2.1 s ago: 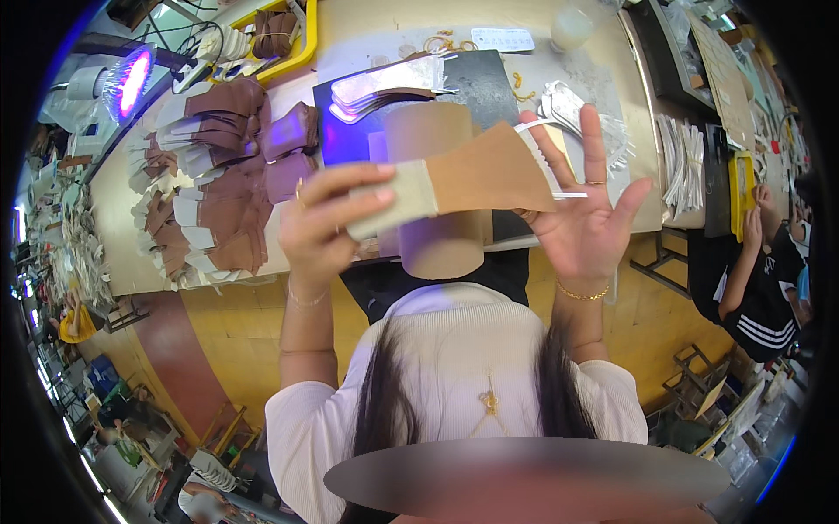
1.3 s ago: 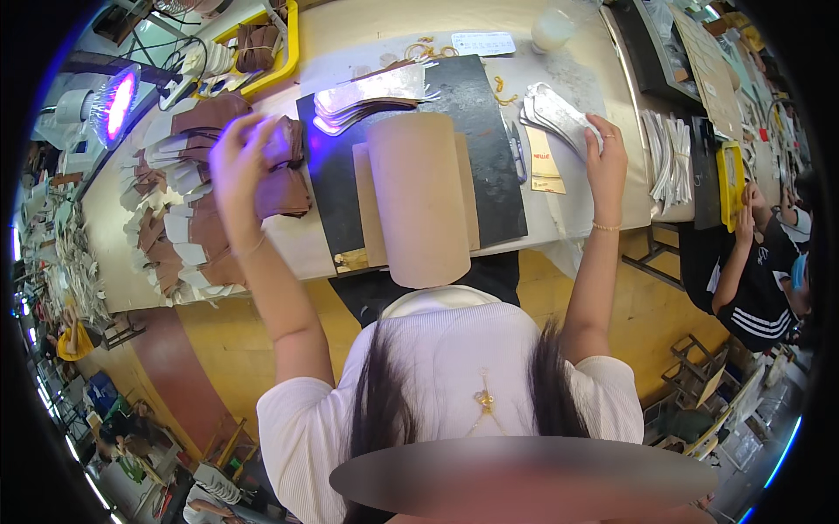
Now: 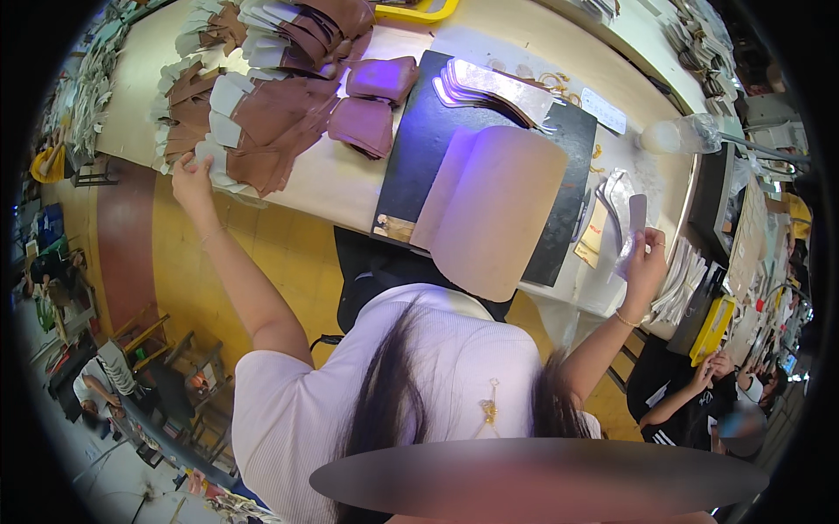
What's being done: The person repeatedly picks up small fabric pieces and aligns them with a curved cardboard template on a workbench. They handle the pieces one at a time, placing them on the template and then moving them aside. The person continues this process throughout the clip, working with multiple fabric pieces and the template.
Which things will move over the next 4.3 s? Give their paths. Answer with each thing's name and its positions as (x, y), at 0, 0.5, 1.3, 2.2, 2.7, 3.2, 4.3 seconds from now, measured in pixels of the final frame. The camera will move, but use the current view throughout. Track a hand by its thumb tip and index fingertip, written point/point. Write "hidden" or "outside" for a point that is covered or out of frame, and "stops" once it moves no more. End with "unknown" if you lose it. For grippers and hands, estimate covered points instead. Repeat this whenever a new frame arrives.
white curved lining piece: (633, 229) (627, 227) (608, 221) (521, 240) (502, 233) (495, 226) (490, 217)
brown and grey fabric piece: (243, 170) (241, 166) (251, 166) (493, 208) (484, 206) (492, 206) (488, 198)
left hand: (209, 155)/(188, 157) (213, 155)/(198, 162) (212, 161)/(229, 150) (452, 180)/(460, 205) (454, 186)/(464, 210) (437, 195)/(430, 200) (445, 191)/(445, 194)
right hand: (642, 233)/(644, 232) (634, 230)/(638, 227) (617, 226)/(620, 222) (541, 235)/(545, 234) (516, 223)/(523, 221) (541, 242)/(554, 218) (545, 262)/(534, 189)

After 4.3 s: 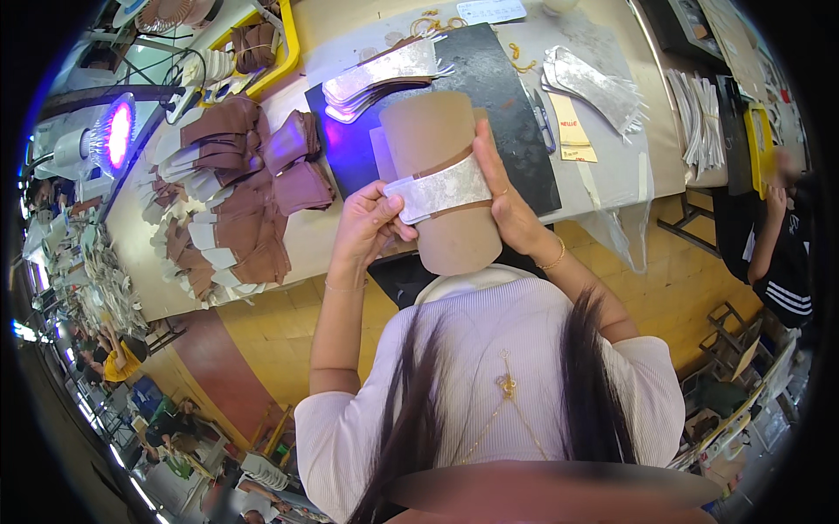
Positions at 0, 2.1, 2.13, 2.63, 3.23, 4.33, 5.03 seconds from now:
white curved lining piece: (443, 190) (379, 66) stops
white curved lining piece: (594, 88) (605, 103) (603, 103) (573, 77) (456, 189) (448, 189) (432, 187)
brown and grey fabric piece: (252, 269) (260, 271) (258, 271) (364, 191) (426, 176) (435, 174) (427, 186)
left hand: (393, 195)/(398, 195) (233, 270)/(232, 271) (230, 271)/(231, 269) (302, 238)/(317, 216) (356, 177)/(402, 189) (397, 193)/(405, 191) (388, 197)/(396, 196)
right hand: (502, 205)/(458, 139) (607, 89)/(610, 89) (605, 88)/(609, 88) (587, 78)/(584, 72) (460, 175)/(462, 166) (475, 181)/(471, 143) (422, 274)/(382, 210)

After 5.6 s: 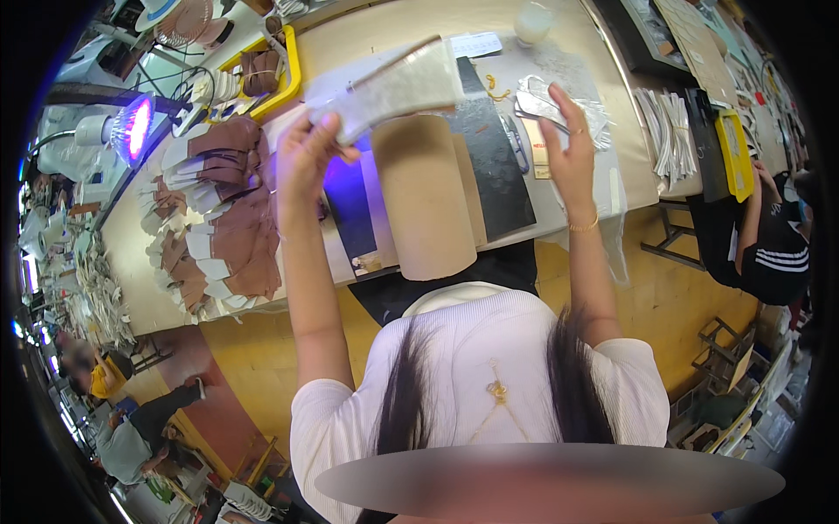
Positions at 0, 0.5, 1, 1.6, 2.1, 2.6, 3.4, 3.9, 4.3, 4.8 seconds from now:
white curved lining piece: (391, 92) (371, 95) stops
white curved lining piece: (557, 105) (555, 100) (587, 98) (586, 100) (573, 96) (494, 162) (434, 214) (433, 215) (419, 219) (424, 218)
brown and grey fabric piece: hidden (219, 238) (236, 233) (236, 230) (225, 224) (425, 215) (417, 199) (430, 196) (417, 200) (421, 199)
left hand: (332, 121)/(339, 125) (292, 136)/(278, 133) (208, 247)/(194, 254) (210, 239)/(208, 240) (215, 244)/(217, 234) (378, 204)/(395, 213) (383, 216)/(389, 222) (379, 218)/(381, 224) stops
right hand: (542, 127)/(551, 95) (571, 110)/(576, 96) (593, 103)/(599, 103) (591, 105)/(598, 108) (579, 98)/(581, 97) (505, 152)/(508, 145) (431, 205)/(439, 193) (465, 199)/(467, 161) (433, 249)/(411, 171) (494, 230)/(468, 167)

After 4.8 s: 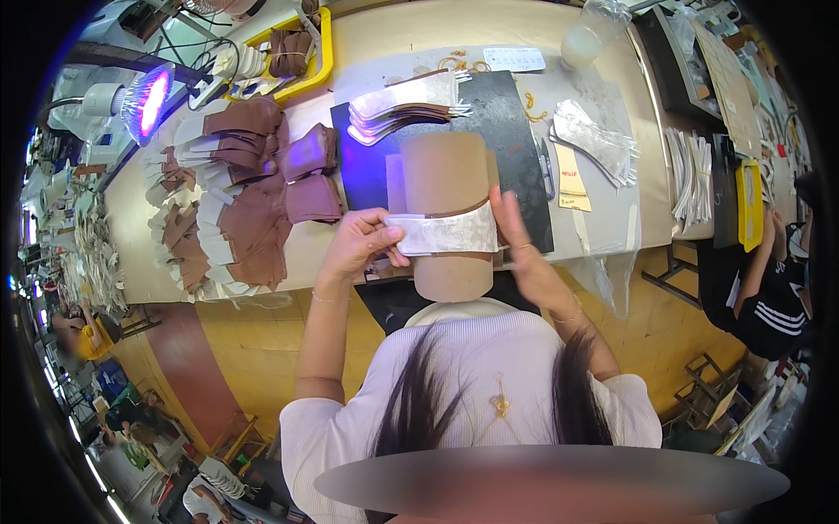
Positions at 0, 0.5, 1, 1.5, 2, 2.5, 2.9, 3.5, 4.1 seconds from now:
white curved lining piece: (446, 233) (408, 97) (421, 94) (420, 101) (406, 109) stops
brown and grey fabric piece: (447, 215) (413, 81) (425, 77) hidden hidden hidden hidden hidden hidden
white curved lining piece: (594, 139) (594, 139) (588, 132) (582, 131) (610, 136) (592, 137) (585, 128) (569, 126) (549, 154)
brown and grey fabric piece: hidden hidden (244, 212) (244, 212) (251, 208) (248, 203) (251, 199) (328, 211) (442, 222)
left hand: (395, 228)/(397, 228) (371, 97)/(363, 107) (414, 126)/(409, 63) (412, 122)/(391, 64) (223, 208)/(199, 204) (224, 206)/(209, 207) (232, 199)/(232, 211) (311, 220)/(323, 215) (396, 211)/(408, 217)
right hand: (518, 262)/(499, 190) (592, 149)/(591, 136) (580, 153)/(585, 132) (590, 150)/(594, 138) (624, 128)/(625, 124) (607, 130)/(608, 129) (594, 134)/(594, 130) (574, 128)/(574, 123) (553, 155)/(554, 147)

